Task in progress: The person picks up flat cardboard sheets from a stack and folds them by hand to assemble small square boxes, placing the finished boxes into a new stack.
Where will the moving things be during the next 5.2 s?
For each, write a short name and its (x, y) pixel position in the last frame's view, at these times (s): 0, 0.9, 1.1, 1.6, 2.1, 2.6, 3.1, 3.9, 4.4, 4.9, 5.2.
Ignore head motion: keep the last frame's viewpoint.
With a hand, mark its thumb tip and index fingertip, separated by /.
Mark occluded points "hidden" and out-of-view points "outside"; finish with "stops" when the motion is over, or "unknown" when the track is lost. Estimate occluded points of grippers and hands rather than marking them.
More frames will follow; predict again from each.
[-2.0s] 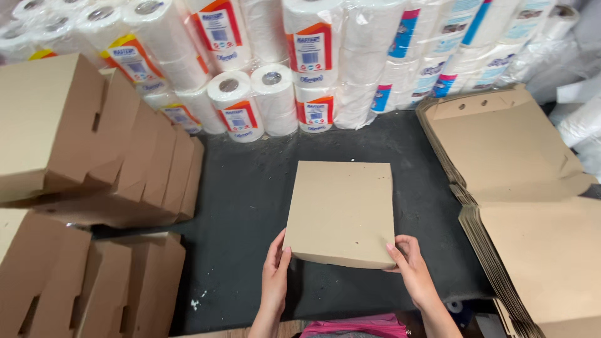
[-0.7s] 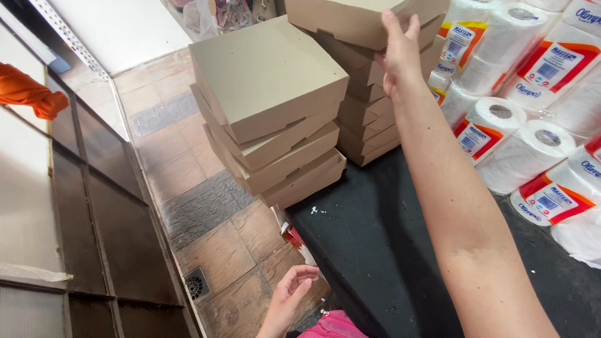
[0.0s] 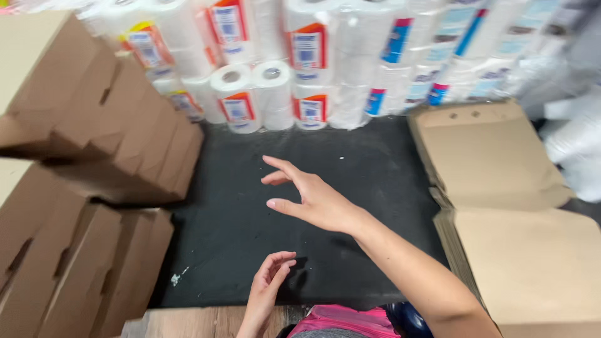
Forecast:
brown cardboard box blank: (507, 202) (507, 202) (513, 211) (510, 207) (521, 199) (503, 202) (491, 195) (339, 169) (324, 158) (311, 150) (310, 144)
left hand: (287, 265)/(294, 255) (498, 302)/(522, 298) (484, 307)/(515, 308) (510, 279)/(525, 283) (517, 260)/(525, 271) (461, 148)/(452, 128) (447, 112)/(446, 115) (312, 254)/(298, 232) (292, 265)/(302, 248) (268, 230)/(268, 225) (308, 224)/(305, 225)
right hand: (270, 204)/(264, 157) outside outside outside outside outside/(544, 334) (502, 337)/(520, 331) (456, 179)/(449, 166) (396, 62)/(382, 58) (349, 65)/(333, 62) (357, 118)/(352, 100)

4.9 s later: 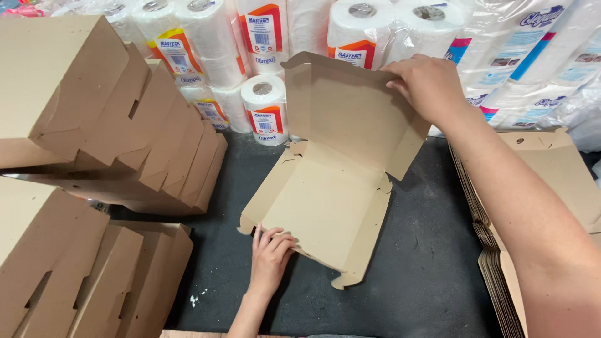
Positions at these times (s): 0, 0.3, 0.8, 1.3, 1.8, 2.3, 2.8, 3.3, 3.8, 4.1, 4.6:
left hand: (296, 248)/(296, 243) (339, 246)/(336, 247) (334, 243)/(345, 237) (333, 243)/(343, 238) (335, 244)/(344, 238) (312, 251)/(329, 241) (278, 242)/(281, 239) (297, 240)/(300, 238) (296, 242)/(300, 240) (346, 262)/(346, 248) (352, 274)/(354, 256)
right hand: (399, 82)/(381, 77) (411, 145)/(407, 124) (414, 272)/(410, 252) (387, 250)/(384, 247) (374, 249)/(375, 249) (368, 251)/(376, 241) (372, 248)/(380, 236) (374, 246)/(378, 234) (374, 248)/(379, 248) (370, 269)/(367, 263) (402, 165)/(408, 158)

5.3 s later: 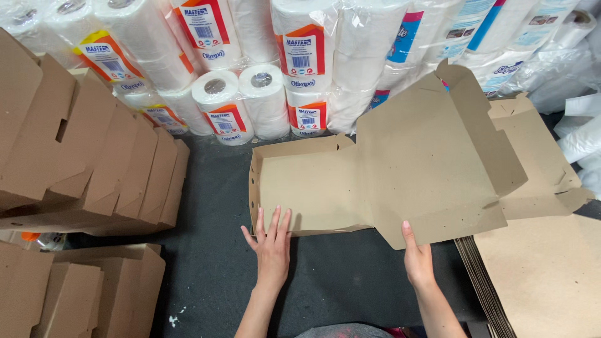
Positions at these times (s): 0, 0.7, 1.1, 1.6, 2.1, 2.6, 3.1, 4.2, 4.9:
brown cardboard box blank: (366, 183) (360, 179) (362, 178) (360, 180) (365, 177) (358, 176) (356, 177) (283, 197) (287, 196)
left hand: (275, 240)/(293, 214) (294, 225)/(290, 206) (297, 219)/(292, 208) (298, 217)/(295, 208) (298, 220)/(297, 223) (298, 220)/(297, 224) (308, 222)/(298, 224) (327, 253)/(325, 236) (318, 227)/(321, 223)
right hand: (405, 223)/(412, 219) (372, 224)/(376, 231) (373, 222)/(383, 211) (373, 224)/(382, 231) (363, 216)/(361, 235) (346, 216)/(343, 232) (344, 216)/(350, 210) (414, 234)/(419, 219) (418, 236)/(417, 232)

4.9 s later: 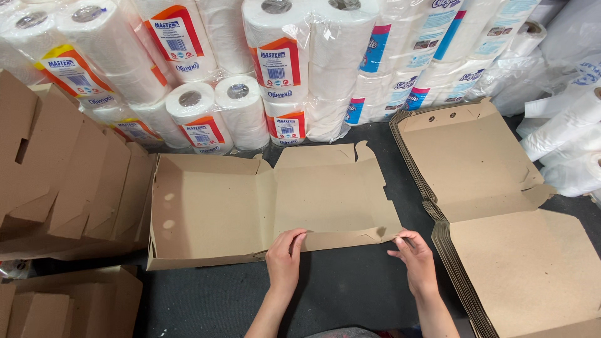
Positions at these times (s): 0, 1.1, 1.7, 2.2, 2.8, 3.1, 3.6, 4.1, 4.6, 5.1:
brown cardboard box blank: (269, 207) (269, 207) (270, 206) (285, 210) (305, 217) (297, 180) (249, 160) (280, 196) (281, 198) (285, 193)
left hand: (303, 236)/(305, 232) (308, 242)/(311, 242) (303, 244)/(308, 245) (287, 196)/(286, 183) (321, 127)/(293, 126) (251, 90)/(253, 92) (125, 133)/(133, 143) (188, 255)/(186, 239) (213, 267)/(209, 260) (301, 265)/(307, 265)
right hand: (400, 239)/(399, 235) (375, 242)/(372, 244) (379, 230)/(396, 219) (394, 225)/(398, 200) (421, 239)/(430, 206) (442, 234)/(451, 204) (387, 239)/(386, 218) (322, 268)/(321, 243) (328, 235)/(330, 230) (333, 226)/(335, 225)

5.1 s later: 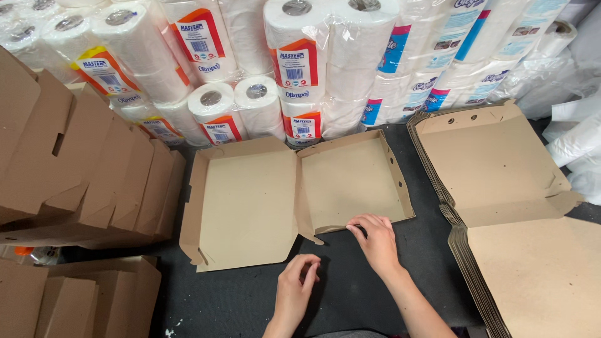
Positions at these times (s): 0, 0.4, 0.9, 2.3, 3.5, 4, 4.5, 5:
brown cardboard box blank: (300, 192) (302, 195) (306, 191) (332, 192) (333, 190) (325, 199) (312, 199) (334, 224)
left hand: (314, 265)/(320, 265) (301, 236)/(302, 236) (319, 230)/(317, 232) (214, 259)/(221, 256) (241, 251)/(239, 250) (235, 242)/(208, 239) (233, 179)/(198, 152) (295, 263)/(276, 216)
right hand: (347, 228)/(350, 226) (350, 224)/(349, 225) (348, 227)/(346, 228) (292, 235)/(291, 231) (297, 232)/(295, 235) (296, 244)/(290, 243) (410, 201)/(419, 182) (396, 253)/(389, 238)

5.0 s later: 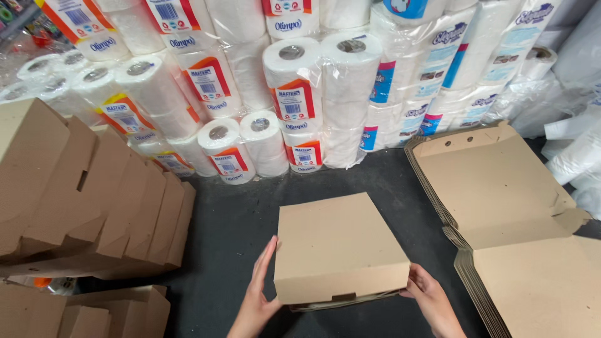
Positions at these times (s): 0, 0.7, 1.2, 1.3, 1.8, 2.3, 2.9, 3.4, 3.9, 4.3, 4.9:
brown cardboard box blank: (338, 249) (333, 251) (287, 236) (262, 237) outside outside outside outside hidden hidden hidden
flat brown cardboard sheet: (521, 230) (521, 230) (521, 230) (521, 230) (521, 230) (521, 230) (521, 230) (521, 230) (521, 230) (521, 230) (558, 256)
left hand: (298, 289)/(278, 242) (289, 298)/(275, 275) (236, 334)/(206, 296) outside/(157, 324) outside outside outside outside (331, 275)/(314, 246) (504, 290)/(510, 264) outside
right hand: (401, 276)/(394, 261) (386, 285)/(387, 273) (352, 265)/(348, 243) (337, 258)/(327, 237) outside/(174, 302) (240, 337)/(214, 320) (240, 334)/(216, 326) (306, 316)/(288, 306) outside outside outside

